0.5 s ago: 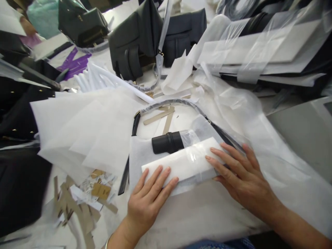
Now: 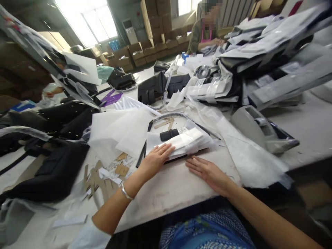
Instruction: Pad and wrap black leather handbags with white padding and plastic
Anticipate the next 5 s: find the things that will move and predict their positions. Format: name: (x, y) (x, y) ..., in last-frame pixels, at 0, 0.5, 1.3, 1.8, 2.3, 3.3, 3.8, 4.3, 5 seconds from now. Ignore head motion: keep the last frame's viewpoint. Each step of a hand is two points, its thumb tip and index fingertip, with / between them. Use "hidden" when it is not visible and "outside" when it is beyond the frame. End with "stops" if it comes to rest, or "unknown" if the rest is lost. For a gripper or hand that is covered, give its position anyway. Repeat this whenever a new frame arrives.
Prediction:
black handbag with white padding: (176, 142) (179, 142) (178, 146) (177, 148) (177, 140) (165, 122) (169, 120) (175, 128) (176, 133)
single translucent plastic strip: hidden hidden hidden hidden hidden (220, 124) (193, 145) (193, 164) (196, 183)
left hand: (167, 157)/(174, 148) (169, 162)/(175, 149) (167, 165)/(178, 156) (170, 172)/(177, 162) (166, 164)/(171, 155) (156, 147)/(148, 132) (155, 149)/(149, 134) (158, 154)/(158, 138) (160, 157)/(160, 142)
right hand: (193, 159)/(189, 157) (180, 157)/(181, 158) (184, 162)/(187, 162) (186, 163)/(188, 161) (186, 163)/(186, 156) (225, 137)/(228, 136) (195, 155)/(196, 142) (191, 162)/(185, 154) (180, 172)/(177, 158)

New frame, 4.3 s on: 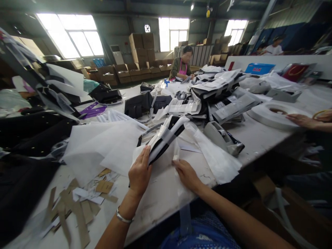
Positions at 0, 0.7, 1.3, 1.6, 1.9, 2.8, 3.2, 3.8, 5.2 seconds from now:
black handbag with white padding: (162, 138) (163, 142) (171, 167) (173, 166) stops
single translucent plastic strip: (178, 169) (182, 188) (183, 202) (183, 202) (157, 143) (156, 134) (155, 131) (160, 127) (172, 193)
left hand: (147, 163)/(148, 146) (149, 165)/(150, 149) (166, 188)/(174, 178) (168, 190)/(175, 179) (168, 190)/(175, 180) (168, 190)/(175, 180) (168, 190)/(176, 179) (166, 196)/(176, 179) (168, 186)/(173, 178)
right hand: (176, 168)/(171, 162) (167, 179)/(164, 167) (177, 150)/(175, 150) (157, 149)/(166, 149) (154, 144)/(157, 145) (157, 137)/(155, 132) (156, 130)/(155, 126) (159, 131)/(157, 126) (180, 186)/(169, 181)

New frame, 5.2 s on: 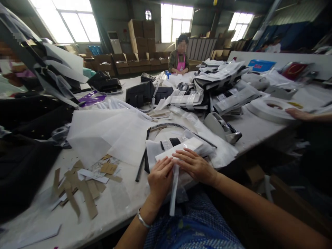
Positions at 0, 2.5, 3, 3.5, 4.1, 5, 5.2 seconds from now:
single translucent plastic strip: (175, 173) (178, 177) (184, 186) (183, 190) (184, 198) (185, 191) (186, 199)
right hand: (182, 166)/(173, 161) (181, 196)/(177, 191) (201, 218)/(195, 216) (188, 195)/(182, 196) (196, 221)/(190, 220) (191, 206)/(184, 204) (198, 202)/(193, 190)

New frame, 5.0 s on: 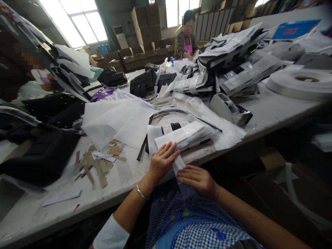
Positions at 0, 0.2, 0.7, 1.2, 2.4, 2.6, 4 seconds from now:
single translucent plastic strip: (181, 169) (181, 176) (178, 159) (178, 161) (177, 160) stops
left hand: (174, 156)/(180, 150) (173, 156)/(180, 150) (170, 155)/(177, 147) (172, 157)/(179, 151) (170, 155)/(177, 147) (168, 154)/(176, 146) (169, 157)/(175, 145)
right hand: (186, 182)/(179, 180) (192, 178)/(188, 167) (187, 155)/(183, 157) (184, 158)/(176, 158) (194, 140)/(192, 131) (192, 141)/(192, 129) (178, 151)/(175, 145)

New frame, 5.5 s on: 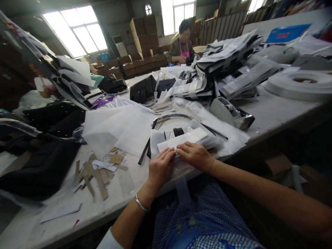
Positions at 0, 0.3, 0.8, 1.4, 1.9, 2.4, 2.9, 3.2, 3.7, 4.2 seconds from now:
single translucent plastic strip: (177, 162) (178, 161) (179, 170) (185, 179) (179, 151) (173, 148) (173, 145) (173, 140) stops
left hand: (172, 158)/(176, 152) (172, 158)/(177, 152) (173, 161)/(178, 155) (173, 160)/(178, 155) (171, 159)/(175, 155) (170, 162)/(175, 153) (176, 159)/(178, 154) (181, 164)/(179, 148) (178, 162)/(179, 148) (178, 161)/(179, 148)
right hand: (179, 154)/(177, 151) (180, 154)/(175, 149) (190, 181)/(179, 180) (191, 184)/(183, 184) (180, 145)/(173, 146) (172, 144)/(175, 145) (172, 140)/(175, 140) (173, 136)/(172, 131) (242, 103)/(242, 105) (248, 98)/(242, 109)

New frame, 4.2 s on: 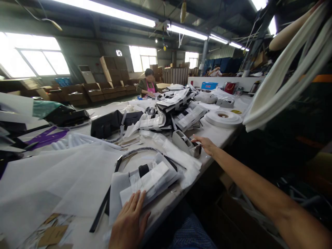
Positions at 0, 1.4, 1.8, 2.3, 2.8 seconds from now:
small piece of clear tape: (195, 142) (198, 150) (143, 178) (133, 179) (133, 172)
right hand: (192, 134)/(191, 141) (204, 151)/(198, 153) (143, 181)/(148, 178) (134, 184)/(137, 176) (128, 174)/(137, 169)

